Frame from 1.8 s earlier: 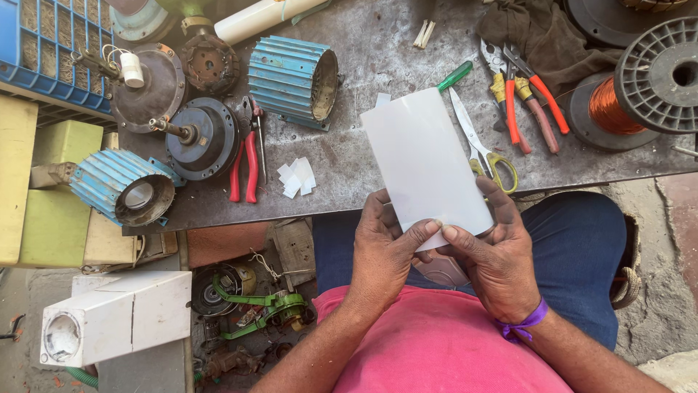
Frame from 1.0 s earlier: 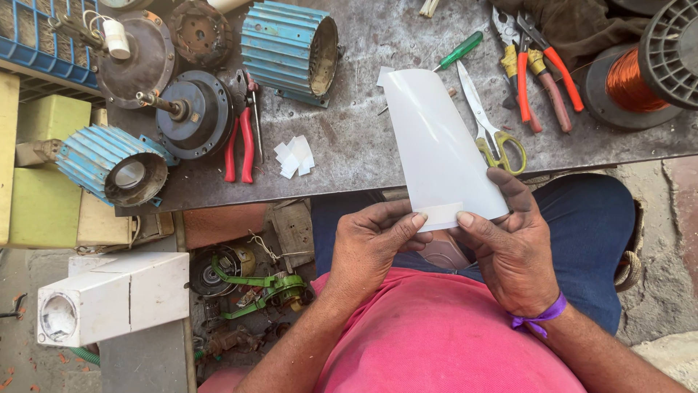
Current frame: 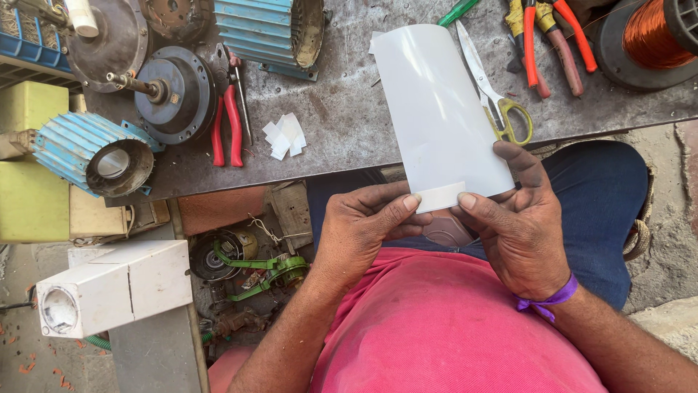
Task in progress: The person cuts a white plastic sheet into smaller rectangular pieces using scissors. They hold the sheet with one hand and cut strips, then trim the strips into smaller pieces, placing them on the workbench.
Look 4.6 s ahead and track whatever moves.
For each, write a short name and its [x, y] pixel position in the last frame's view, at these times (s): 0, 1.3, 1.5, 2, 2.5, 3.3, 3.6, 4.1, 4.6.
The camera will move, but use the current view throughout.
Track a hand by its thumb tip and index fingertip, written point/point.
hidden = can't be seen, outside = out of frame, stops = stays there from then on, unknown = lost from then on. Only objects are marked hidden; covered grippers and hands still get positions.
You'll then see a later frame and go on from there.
large white plastic sheet: [440, 114] [448, 109] [449, 110] [443, 112] [443, 111] [439, 114] [443, 101] [416, 112] [413, 131]
yellow-handled scissors: [490, 93] [490, 93] [490, 93] [490, 93] [490, 93] [490, 93] [490, 93] [496, 94] [499, 190]
small white plastic strip: [441, 196] [441, 198] [441, 198] [439, 199] [439, 198] [439, 200] [436, 186] [413, 172] [417, 187]
left hand: [411, 199]/[416, 186] [419, 208]/[420, 192] [416, 208]/[421, 193] [413, 208]/[420, 193] [413, 209]/[420, 195] [433, 203]/[436, 199] [428, 188]/[434, 187] [408, 172]/[410, 174] [408, 186]/[412, 189]
right hand: [472, 196]/[498, 145] [472, 202]/[506, 151] [473, 202]/[506, 151] [472, 202]/[504, 153] [474, 201]/[504, 155] [468, 203]/[500, 159] [500, 183]/[541, 138] [505, 132]/[525, 109] [502, 228]/[495, 201]

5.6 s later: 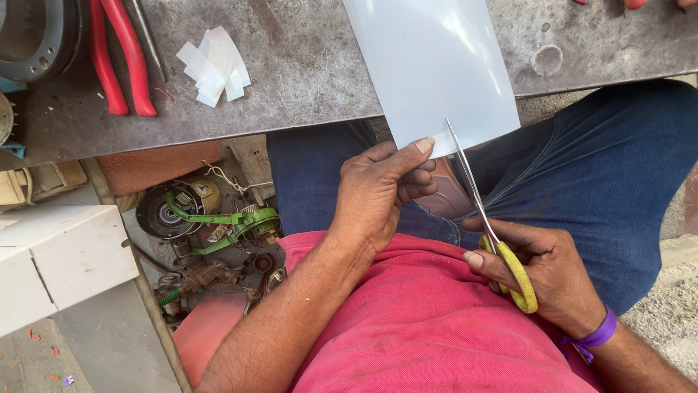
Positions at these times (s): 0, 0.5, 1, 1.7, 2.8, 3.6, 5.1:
large white plastic sheet: [433, 57] [431, 54] [433, 64] [439, 57] [475, 29] [461, 42] [457, 57]
yellow-handled scissors: [486, 226] [483, 224] [481, 217] [491, 214] [511, 225] [495, 181] [490, 169]
small white plastic strip: [438, 145] [439, 145] [444, 156] [447, 153] [320, 66] stops
left hand: [422, 144]/[427, 147] [425, 146]/[428, 150] [427, 155]/[431, 154] [434, 151]/[438, 154] [461, 90]/[454, 20] [451, 99]/[428, 33] [447, 68]/[432, 0]
right hand: [472, 261]/[468, 228] [471, 258]/[467, 230] [467, 248]/[466, 224] [464, 236]/[462, 210] [467, 216]/[463, 196] [459, 207]/[454, 192] [451, 197]/[448, 181]

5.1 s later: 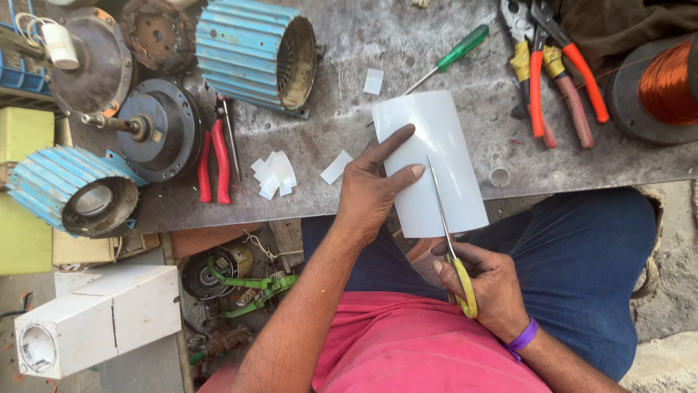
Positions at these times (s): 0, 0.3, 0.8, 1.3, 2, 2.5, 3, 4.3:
large white plastic sheet: [430, 164] [428, 170] [425, 168] [427, 165] [423, 147] [430, 138] [445, 130] [434, 108]
yellow-handled scissors: [450, 246] [449, 237] [447, 236] [455, 233] [445, 212] [460, 202] [469, 161] [469, 115]
left hand: [423, 171]/[411, 127] [424, 176]/[401, 126] [420, 176]/[396, 127] [422, 172]/[401, 118] [422, 165]/[392, 92] [439, 158]/[409, 74] [456, 150]/[428, 60] [453, 113]/[433, 35]
right hand: [435, 267]/[434, 253] [435, 255]/[430, 253] [431, 252]/[429, 243] [452, 258]/[438, 256] [426, 243]/[425, 213] [433, 233]/[438, 200] [440, 208]/[449, 169] [443, 150]/[446, 129]

